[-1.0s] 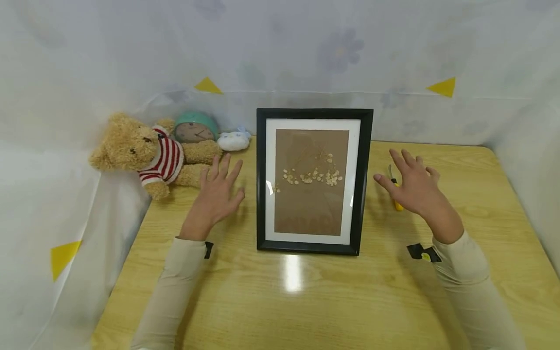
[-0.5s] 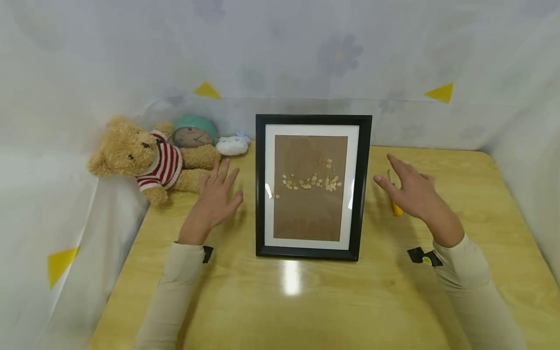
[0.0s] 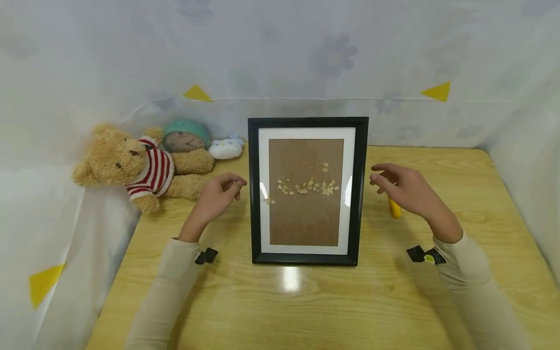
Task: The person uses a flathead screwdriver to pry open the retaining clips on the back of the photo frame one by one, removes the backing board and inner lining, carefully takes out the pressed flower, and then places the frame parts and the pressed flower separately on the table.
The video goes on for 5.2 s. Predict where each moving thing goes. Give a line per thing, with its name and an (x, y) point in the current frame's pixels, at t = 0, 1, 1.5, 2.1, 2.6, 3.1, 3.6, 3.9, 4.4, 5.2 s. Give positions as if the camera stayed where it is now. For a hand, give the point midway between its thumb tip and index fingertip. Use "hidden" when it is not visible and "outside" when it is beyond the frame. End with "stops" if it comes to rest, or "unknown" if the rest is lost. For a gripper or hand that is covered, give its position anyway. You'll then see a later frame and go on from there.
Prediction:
black photo frame: (305, 193) (306, 192) (307, 192) (309, 187) (312, 183) (314, 182) (317, 196) (318, 199) (314, 206) (310, 207)
left hand: (245, 183) (252, 186) (251, 189) (251, 186) (250, 182) (252, 188) (259, 188) (260, 191) (261, 190) (266, 197)
right hand: (373, 173) (365, 180) (367, 180) (372, 176) (376, 172) (376, 181) (373, 181) (367, 182) (362, 189) (354, 196)

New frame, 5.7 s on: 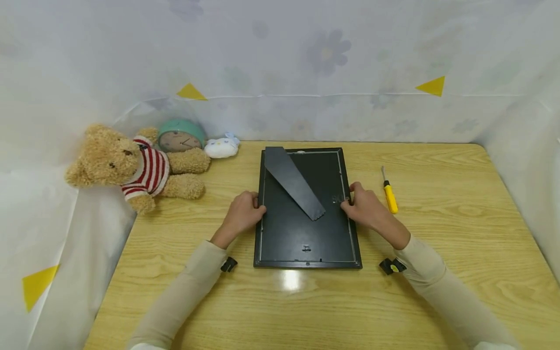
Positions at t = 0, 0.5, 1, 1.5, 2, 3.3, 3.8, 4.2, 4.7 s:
yellow-handled flathead screwdriver: (388, 191) (388, 191) (388, 188) (388, 184) (347, 187) (296, 219) stops
left hand: (263, 208) (264, 204) (264, 223) (270, 221) (270, 217) unknown
right hand: (350, 195) (350, 193) (393, 192) (393, 192) (350, 194) (303, 221) (302, 220) (300, 220) (299, 216)

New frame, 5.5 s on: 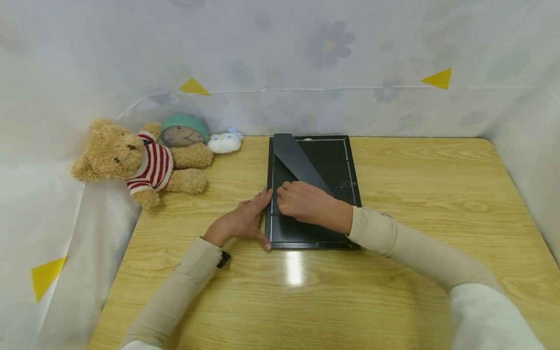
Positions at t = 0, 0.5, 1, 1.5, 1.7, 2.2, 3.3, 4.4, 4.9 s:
black photo frame: (313, 190) (313, 190) (313, 190) (313, 190) (313, 190) (313, 190) (313, 189) (319, 216) (321, 222)
yellow-handled flathead screwdriver: (283, 208) hidden hidden hidden hidden (295, 193) (358, 186) (366, 210) (371, 202)
left hand: (274, 217) (277, 217) (276, 223) (274, 226) (276, 219) (274, 211) (274, 162) (273, 190) (272, 193)
right hand: (290, 204) (278, 207) (268, 206) (254, 207) (264, 204) (297, 199) (356, 182) (364, 204) (364, 202)

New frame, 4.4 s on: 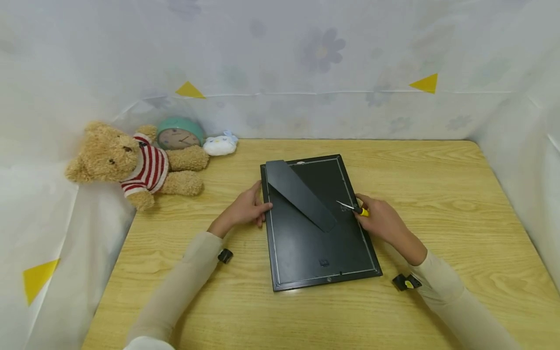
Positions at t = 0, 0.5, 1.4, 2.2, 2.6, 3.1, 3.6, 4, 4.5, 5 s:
yellow-handled flathead screwdriver: (360, 210) (364, 202) (294, 192) (289, 189) (282, 189) (283, 188) (284, 188) (285, 187) (279, 192) hidden
right hand: (357, 205) (357, 202) (295, 196) (289, 194) (284, 191) (270, 187) (271, 187) (285, 192) (279, 190) (268, 189)

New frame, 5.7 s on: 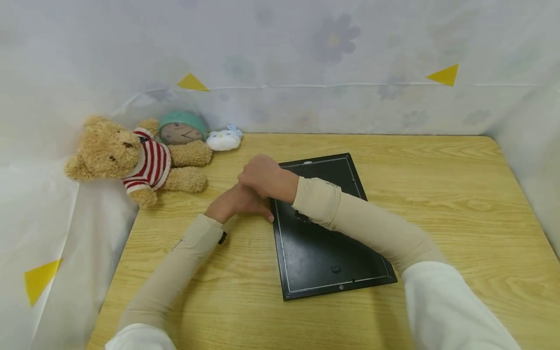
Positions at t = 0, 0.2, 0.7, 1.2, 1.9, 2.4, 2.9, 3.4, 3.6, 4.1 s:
black photo frame: (324, 222) (324, 222) (324, 222) (324, 222) (324, 222) (326, 222) (329, 222) (341, 221) (340, 219) (344, 211)
yellow-handled flathead screwdriver: hidden hidden hidden hidden (336, 182) (385, 230) (388, 224) (387, 197) (383, 189) (376, 171)
left hand: (277, 201) (276, 203) (280, 199) (280, 198) (285, 172) (284, 165) (282, 174) (276, 198) (275, 203) (280, 207)
right hand: (257, 187) (252, 187) (269, 186) (281, 181) (333, 188) (378, 229) (384, 227) (386, 202) (382, 194) (373, 173)

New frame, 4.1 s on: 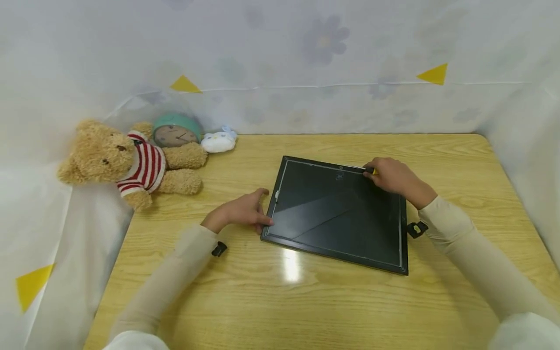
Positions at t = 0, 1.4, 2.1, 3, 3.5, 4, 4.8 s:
yellow-handled flathead screwdriver: (369, 170) (308, 206) (305, 207) (302, 205) (296, 206) (285, 205) (286, 205)
right hand: (367, 173) (308, 210) (305, 211) (305, 210) (301, 208) (288, 205) (291, 204)

